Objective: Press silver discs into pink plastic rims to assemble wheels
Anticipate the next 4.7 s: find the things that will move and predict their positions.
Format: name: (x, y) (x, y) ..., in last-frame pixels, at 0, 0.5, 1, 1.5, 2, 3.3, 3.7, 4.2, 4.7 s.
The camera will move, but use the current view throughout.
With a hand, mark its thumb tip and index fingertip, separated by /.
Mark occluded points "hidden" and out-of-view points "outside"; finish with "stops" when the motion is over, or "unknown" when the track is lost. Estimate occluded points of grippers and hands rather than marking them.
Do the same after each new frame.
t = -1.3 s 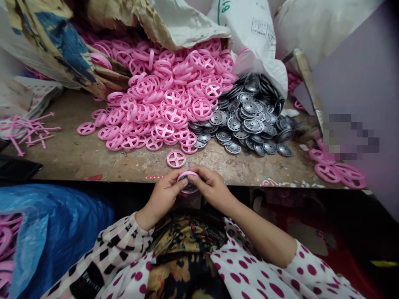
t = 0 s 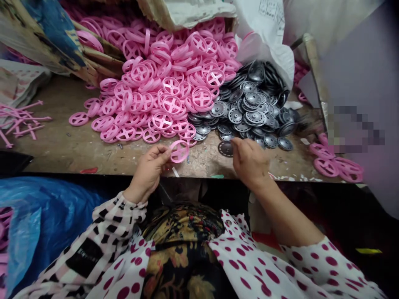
pink plastic wheel rim: (179, 151) (181, 160) (181, 167) (181, 179) hidden hidden hidden hidden hidden
silver disc: (226, 149) (183, 166) (182, 172) (178, 185) hidden hidden hidden hidden hidden
pink plastic wheel rim: (151, 135) (151, 135) (151, 135) (151, 135) (150, 136) (179, 157) (180, 166) (193, 150) (187, 150)
silver disc: hidden hidden hidden hidden (225, 130) (179, 163) (180, 174) (192, 152) (187, 154)
left hand: (174, 149)/(170, 152) (184, 163)/(177, 159) (185, 168)/(179, 164) (180, 174)/(178, 167) (151, 141)/(150, 143) (180, 156)/(177, 154) (182, 162)/(179, 159) (190, 155)/(191, 149) (183, 151)/(186, 147)
right hand: (232, 144)/(228, 141) (188, 164)/(184, 150) (184, 168)/(183, 163) (185, 184)/(177, 178) (225, 138)/(223, 134) (183, 160)/(184, 149) (181, 170)/(179, 168) (197, 156)/(199, 155) (194, 151)/(193, 148)

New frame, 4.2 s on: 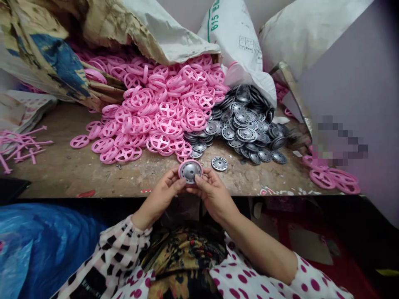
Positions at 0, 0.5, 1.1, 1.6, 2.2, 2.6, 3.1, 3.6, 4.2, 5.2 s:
pink plastic wheel rim: (190, 171) (184, 172) (186, 194) hidden hidden hidden hidden hidden hidden hidden
silver disc: (190, 173) (185, 175) (186, 196) hidden hidden hidden hidden hidden hidden hidden
pink plastic wheel rim: (183, 149) (183, 149) (183, 149) (184, 150) (182, 166) (185, 174) (184, 181) (185, 184) hidden hidden
silver disc: (219, 164) (219, 164) (219, 164) (218, 164) (218, 169) (186, 177) (184, 185) (185, 191) hidden hidden
pink plastic wheel rim: (185, 157) (185, 157) (185, 157) (185, 157) (185, 157) (185, 157) (185, 157) (185, 157) (179, 158) (175, 176)
silver disc: (196, 154) (196, 154) (196, 154) (196, 154) (196, 154) (196, 154) (196, 154) (196, 154) (191, 161) (176, 181)
left hand: (187, 176)/(189, 169) (181, 173)/(184, 168) (185, 189)/(189, 186) (185, 162)/(185, 163) (179, 167)/(174, 169) (187, 172)/(185, 170) (187, 177)/(187, 176) (187, 184)/(188, 182) (177, 166)/(180, 164) (179, 175)/(177, 173)
right hand: (194, 177)/(197, 175) (191, 173)/(191, 168) (186, 191)/(183, 190) (213, 166)/(216, 158) (213, 169)/(216, 163) (187, 173)/(191, 166) (184, 179)/(186, 176) (186, 184)/(183, 183) (191, 166)/(193, 161) (182, 178)/(182, 165)

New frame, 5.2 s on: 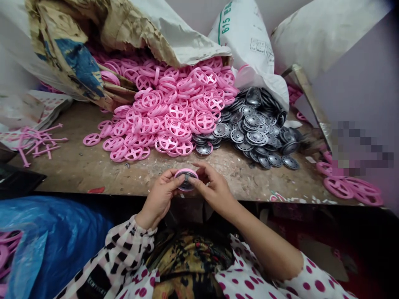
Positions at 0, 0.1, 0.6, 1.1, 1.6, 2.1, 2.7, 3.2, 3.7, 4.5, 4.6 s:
pink plastic wheel rim: (186, 177) (187, 179) (186, 211) hidden hidden hidden hidden hidden hidden hidden hidden
silver disc: (186, 182) (187, 185) (186, 216) hidden hidden hidden hidden hidden hidden hidden hidden
pink plastic wheel rim: hidden hidden hidden hidden (199, 171) (193, 170) (192, 177) (187, 188) (180, 210) hidden hidden
silver disc: (203, 149) (203, 149) (203, 149) (204, 153) (213, 161) (199, 171) (193, 182) (188, 196) hidden hidden hidden
left hand: (187, 176)/(185, 174) (190, 178)/(187, 177) (181, 179)/(178, 174) (180, 177)/(176, 176) (191, 177)/(189, 166) (193, 174)/(191, 166) (197, 181)/(194, 173) (188, 184)/(193, 186) (179, 165)/(182, 161) (181, 174)/(180, 175) (179, 177)/(179, 177)
right hand: (190, 180)/(190, 166) (190, 179)/(186, 174) (192, 197)/(187, 191) (200, 156)/(208, 147) (204, 168)/(208, 155) (193, 178)/(193, 160) (195, 175)/(195, 171) (192, 188)/(189, 184) (195, 200)/(186, 192) (211, 163)/(204, 159) (215, 162)/(210, 157)

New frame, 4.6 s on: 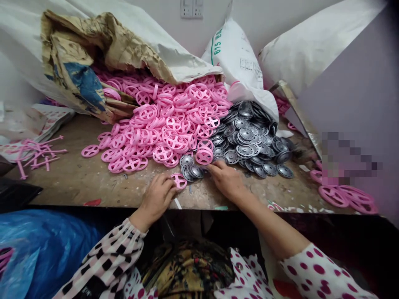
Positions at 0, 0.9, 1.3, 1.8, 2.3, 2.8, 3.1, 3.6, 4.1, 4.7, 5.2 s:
pink plastic wheel rim: (178, 181) (174, 193) (177, 193) (180, 196) (188, 224) hidden hidden hidden hidden hidden hidden
silver disc: hidden (176, 193) (177, 197) (181, 202) hidden hidden hidden hidden hidden hidden hidden
pink plastic wheel rim: (204, 156) (204, 156) (204, 156) (204, 156) (204, 156) (208, 166) (186, 186) (174, 180) (176, 186) (186, 189) hidden
silver disc: hidden hidden hidden hidden hidden hidden (198, 171) (198, 171) (177, 182) (186, 195) hidden
left hand: (177, 187)/(176, 188) (178, 202)/(173, 183) (179, 201)/(175, 188) (183, 196)/(180, 193) (179, 190)/(181, 187) (186, 178)/(188, 174) (190, 183)/(187, 182) (169, 176)/(172, 175) (175, 181)/(177, 178) (190, 201)/(188, 192) (179, 193)/(177, 187)
right hand: (211, 172)/(206, 167) (179, 191)/(175, 184) (180, 197)/(177, 190) (182, 195)/(180, 193) (188, 222)/(182, 213) (212, 173)/(207, 167) (202, 179)/(195, 172) (213, 172)/(204, 161) (187, 194)/(178, 180) (187, 195)/(188, 189) (198, 189)/(191, 181)

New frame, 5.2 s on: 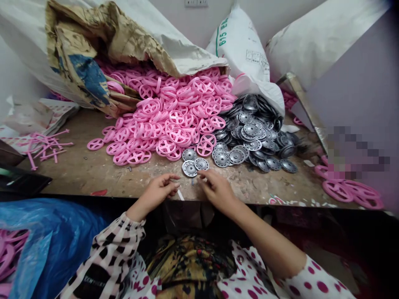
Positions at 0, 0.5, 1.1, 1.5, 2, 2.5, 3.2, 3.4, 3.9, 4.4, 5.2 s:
pink plastic wheel rim: (204, 148) (204, 147) (185, 183) (184, 178) (191, 184) (190, 188) hidden hidden hidden hidden hidden
silver disc: (201, 164) (210, 155) (187, 191) (194, 186) (191, 186) (190, 190) hidden hidden hidden hidden hidden
pink plastic wheel rim: (208, 140) (208, 140) (208, 140) (208, 140) (208, 140) (208, 140) (208, 140) (207, 141) (194, 181) (192, 175) (186, 208)
silver disc: hidden hidden hidden hidden hidden hidden hidden hidden (219, 160) (203, 169) (187, 210)
left hand: (182, 184)/(180, 179) (182, 181)/(180, 179) (181, 174)/(186, 188) (184, 175)/(179, 174) (190, 182)/(188, 178) (192, 183)/(187, 182) (181, 178)/(176, 179) (186, 178)/(180, 180) (190, 178)/(189, 176) (189, 176)/(187, 172) (181, 183)/(178, 179)
right hand: (200, 181)/(194, 174) (207, 152)/(207, 153) (194, 191)/(189, 194) (198, 183)/(198, 184) (194, 182)/(187, 170) (191, 183)/(189, 178) (203, 161)/(199, 154) (209, 142)/(212, 132) (209, 167)/(207, 159) (208, 166)/(209, 163) (188, 205)/(182, 200)

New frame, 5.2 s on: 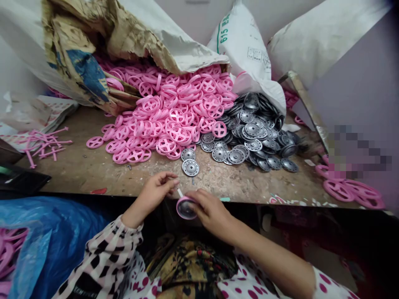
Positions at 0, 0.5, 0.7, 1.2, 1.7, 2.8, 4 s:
pink plastic wheel rim: hidden (165, 145) (165, 152) (186, 178) (189, 187) (189, 191) hidden
silver disc: (190, 168) (191, 164) (198, 163) (187, 181) (192, 192) (191, 195) hidden
pink plastic wheel rim: (219, 129) (219, 129) (219, 129) (219, 129) (219, 129) (219, 129) (177, 170)
left hand: (182, 181)/(178, 178) (169, 146)/(162, 148) (169, 152)/(161, 154) (189, 176)/(188, 173) (193, 185)/(192, 184) (190, 188)/(192, 189) (176, 169)/(176, 167)
right hand: (188, 203)/(182, 198) (193, 168)/(195, 159) (199, 162)/(202, 159) (190, 177)/(187, 166) (190, 185)/(190, 183) (191, 192)/(188, 189) (191, 174)/(191, 166)

